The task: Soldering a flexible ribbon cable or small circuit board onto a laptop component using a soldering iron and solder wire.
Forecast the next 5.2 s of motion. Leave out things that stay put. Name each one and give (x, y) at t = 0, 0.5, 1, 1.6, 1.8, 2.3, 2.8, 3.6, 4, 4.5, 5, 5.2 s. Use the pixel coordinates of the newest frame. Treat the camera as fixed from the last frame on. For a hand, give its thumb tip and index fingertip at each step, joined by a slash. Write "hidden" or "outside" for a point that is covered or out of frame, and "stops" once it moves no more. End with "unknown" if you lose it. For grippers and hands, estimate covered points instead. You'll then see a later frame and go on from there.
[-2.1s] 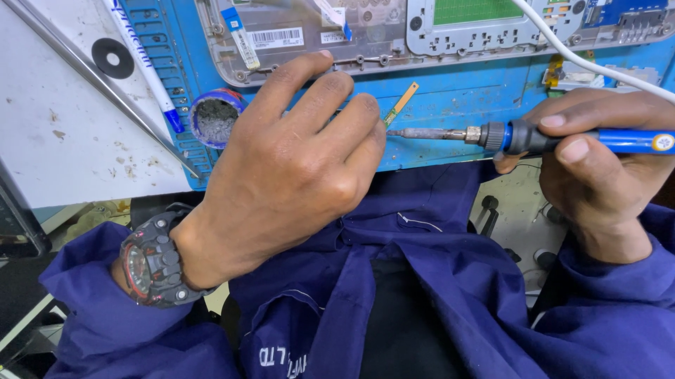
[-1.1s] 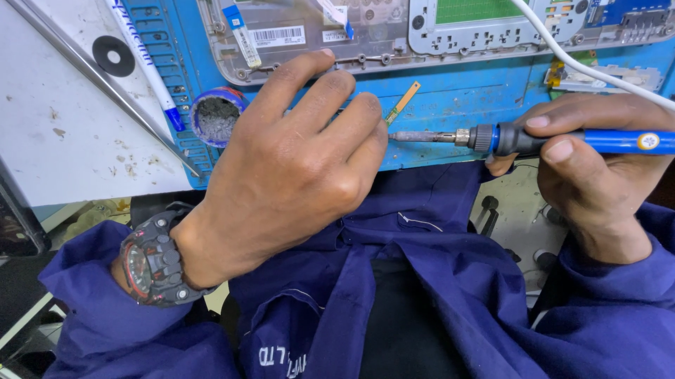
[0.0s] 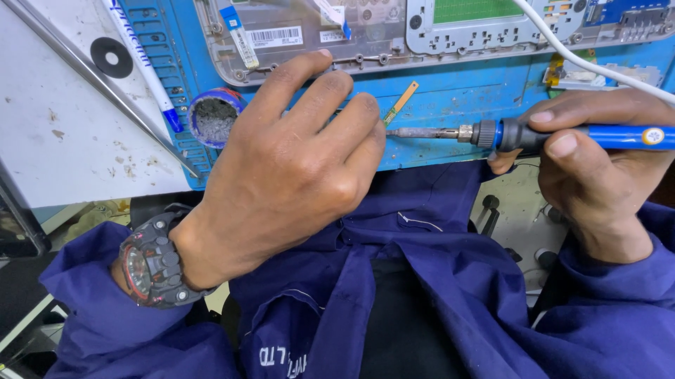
blue soldering iron: (523, 135) (530, 132) (526, 132) (529, 131) (527, 130) (525, 132) (524, 134) (520, 137) (531, 137) (551, 150) (565, 154) (560, 154)
narrow orange circuit board with attached ribbon cable: (391, 115) (391, 115) (391, 115) (391, 115) (391, 115) (391, 115) (391, 115) (391, 115) (391, 115) (397, 117) (403, 115) (408, 113)
left hand: (377, 97)/(350, 136) (371, 93)/(346, 138) (372, 94)/(347, 140) (370, 93)/(347, 138) (372, 94)/(347, 136) (373, 95)/(347, 140) (374, 94)/(346, 140) (373, 96)/(347, 138) (374, 98)/(351, 136) (389, 134)/(371, 154) (397, 158)/(364, 154) (394, 152)/(369, 161)
right hand: (546, 137)/(535, 118) (556, 134)/(542, 117) (552, 135)/(539, 117) (559, 129)/(545, 112) (556, 130)/(544, 114) (552, 135)/(539, 116) (552, 136)/(539, 115) (545, 138)/(532, 119) (562, 134)/(542, 120) (575, 146)/(555, 134) (589, 155)/(572, 132) (579, 157)/(566, 131)

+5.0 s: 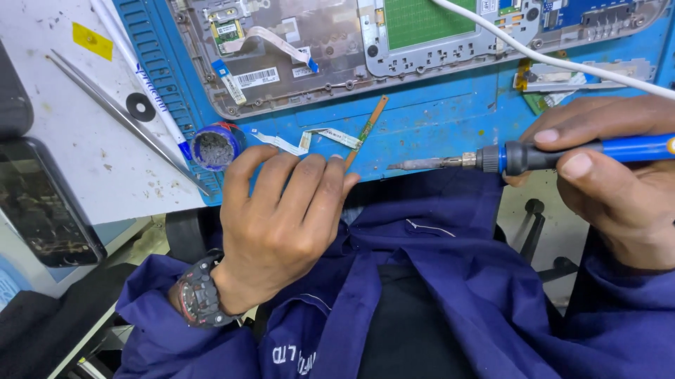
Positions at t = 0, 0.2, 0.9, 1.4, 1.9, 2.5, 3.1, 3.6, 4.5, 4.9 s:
blue soldering iron: (536, 157) (530, 157) (501, 133) (495, 130) (499, 131) (499, 130) (507, 133) (534, 161) (558, 170) (559, 163)
narrow orange circuit board with attached ribbon cable: (364, 134) (367, 132) (361, 134) (358, 132) (358, 133) (355, 133) (357, 134) (358, 141) (369, 169) (352, 178)
left hand: (358, 172)/(336, 170) (354, 167)/(339, 175) (338, 119)/(338, 143) (333, 119)/(332, 143) (332, 117)/(327, 146) (323, 118)/(325, 148) (330, 119)/(328, 147) (341, 166)/(327, 188) (322, 167)/(329, 190) (267, 251)/(294, 217)
right hand: (557, 157)/(541, 135) (547, 160)/(535, 135) (520, 130)/(516, 112) (518, 128)/(510, 110) (520, 129)/(508, 112) (519, 127)/(508, 111) (528, 129)/(517, 114) (553, 154)/(543, 140) (577, 167)/(571, 141) (578, 158)/(568, 135)

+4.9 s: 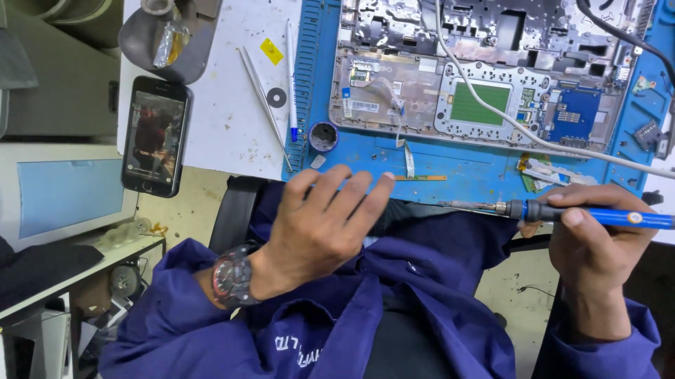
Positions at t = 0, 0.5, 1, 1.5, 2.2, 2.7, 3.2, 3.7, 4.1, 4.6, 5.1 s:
blue soldering iron: (546, 212) (546, 208) (551, 199) (556, 202) (608, 216) (616, 214) (610, 210) (608, 210) outside (655, 205) (617, 205)
narrow orange circuit board with attached ribbon cable: (419, 178) (419, 178) (419, 178) (423, 169) (440, 179) (534, 252) (514, 261) (515, 258) (430, 189) (403, 171) (393, 171)
left hand: (368, 190)/(387, 178) (221, 147)/(158, 125) (403, 208)/(398, 181) (394, 184)/(391, 175) (409, 177)/(408, 176) (471, 235)/(490, 220) (471, 243)/(483, 231) (464, 238)/(480, 229) (408, 190)/(412, 184) (394, 178)/(394, 170) (227, 158)/(217, 150)
right hand: (559, 208)/(553, 196) (561, 209)/(553, 195) (570, 206)/(560, 190) (563, 207)/(564, 190) (626, 220)/(627, 208) (639, 213)/(629, 202) (633, 210)/(624, 200) (631, 210)/(622, 199) outside outside/(668, 191) (627, 203)/(625, 226)

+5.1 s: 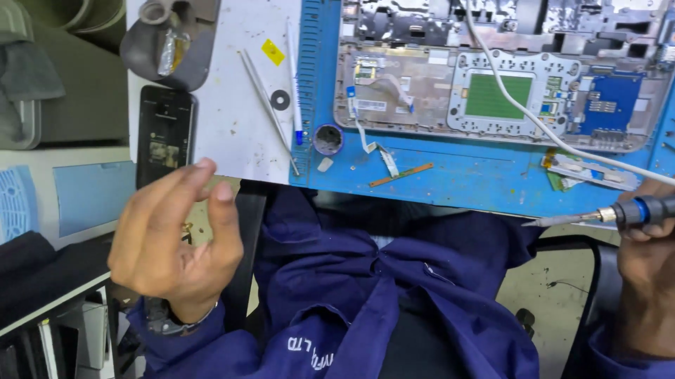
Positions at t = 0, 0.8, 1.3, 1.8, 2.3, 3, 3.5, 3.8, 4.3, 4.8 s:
blue soldering iron: (656, 208) (647, 212) (639, 215) (643, 215) (633, 219) (612, 219) (608, 221) (609, 224) (609, 222) (603, 225)
short white ribbon cable with blue tab: (352, 103) (352, 103) (351, 97) (268, 119) (186, 141) (419, 220) (278, 187) (195, 168) (186, 134) hidden
left hand: (216, 178)/(207, 169) (247, 160)/(246, 147) (354, 106)/(347, 94) (343, 105)/(332, 107) (168, 149)/(156, 154) (397, 213)/(418, 211) (379, 211)/(381, 218) (153, 166)/(170, 174) (156, 131)/(158, 131) (428, 200)/(423, 213)
right hand: (668, 207)/(666, 232) outside/(659, 196) (674, 205)/(654, 201) (674, 200)/(657, 201) (669, 205)/(652, 204) (640, 203)/(625, 202) (637, 206)/(621, 205) (641, 212)/(623, 208) (642, 206)/(621, 206) (631, 208)/(619, 208)

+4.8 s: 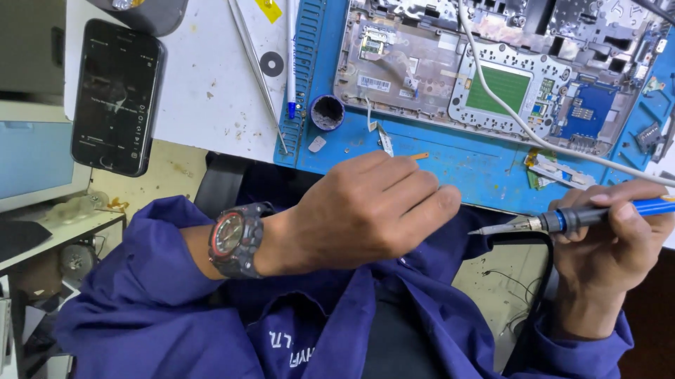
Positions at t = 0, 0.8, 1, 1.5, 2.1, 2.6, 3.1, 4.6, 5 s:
blue soldering iron: (583, 218) (555, 201) (556, 200) (552, 198) (558, 191) (538, 186) (520, 184) (512, 186) (511, 187)
narrow orange circuit board with attached ribbon cable: (413, 157) (413, 157) (413, 157) (413, 157) (413, 157) (413, 157) (413, 157) (426, 137) (425, 137)
left hand: (447, 183)/(440, 198) (402, 166)/(429, 151) (384, 163)/(431, 152) (389, 163)/(430, 150) (393, 155)/(428, 142) (396, 144)/(420, 143) (413, 146)/(412, 145) (397, 139)/(418, 142) (399, 139)/(417, 142)
right hand: (610, 204)/(598, 203) (573, 202)/(571, 189) (572, 205)/(579, 188) (554, 200)/(566, 187) (562, 195)/(561, 180) (539, 191)/(552, 177) (521, 191)/(537, 175) (505, 194)/(514, 179) (506, 194)/(515, 179)

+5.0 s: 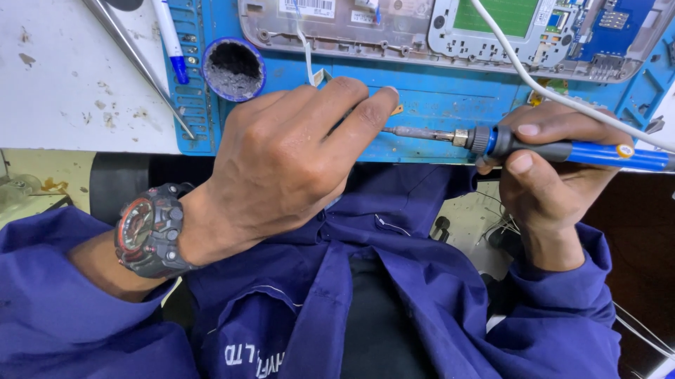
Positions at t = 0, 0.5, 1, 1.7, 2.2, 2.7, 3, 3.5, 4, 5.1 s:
blue soldering iron: (517, 145) (514, 147) (517, 156) (502, 159) (499, 161) (497, 162) (495, 161) (495, 162) (493, 166) (502, 166)
narrow orange circuit board with attached ribbon cable: (397, 109) (397, 109) (399, 109) (400, 107) (370, 112) (371, 118) (372, 114) (402, 102) (378, 114) (375, 112)
left hand: (357, 100)/(385, 99) (361, 99)/(384, 97) (353, 99)/(387, 99) (360, 97)/(389, 97) (377, 104)/(388, 105) (386, 109)/(390, 108) (381, 106)/(394, 104) (376, 104)/(396, 100) (384, 120)/(388, 115) (383, 111)/(375, 115)
right hand: (509, 156)/(522, 133) (503, 160)/(520, 136) (503, 164)/(522, 144) (484, 165)/(500, 152) (479, 169)/(498, 153) (477, 175)/(496, 155) (476, 174)/(498, 156) (476, 173)/(496, 158) (476, 179)/(496, 159) (488, 178)/(508, 161)

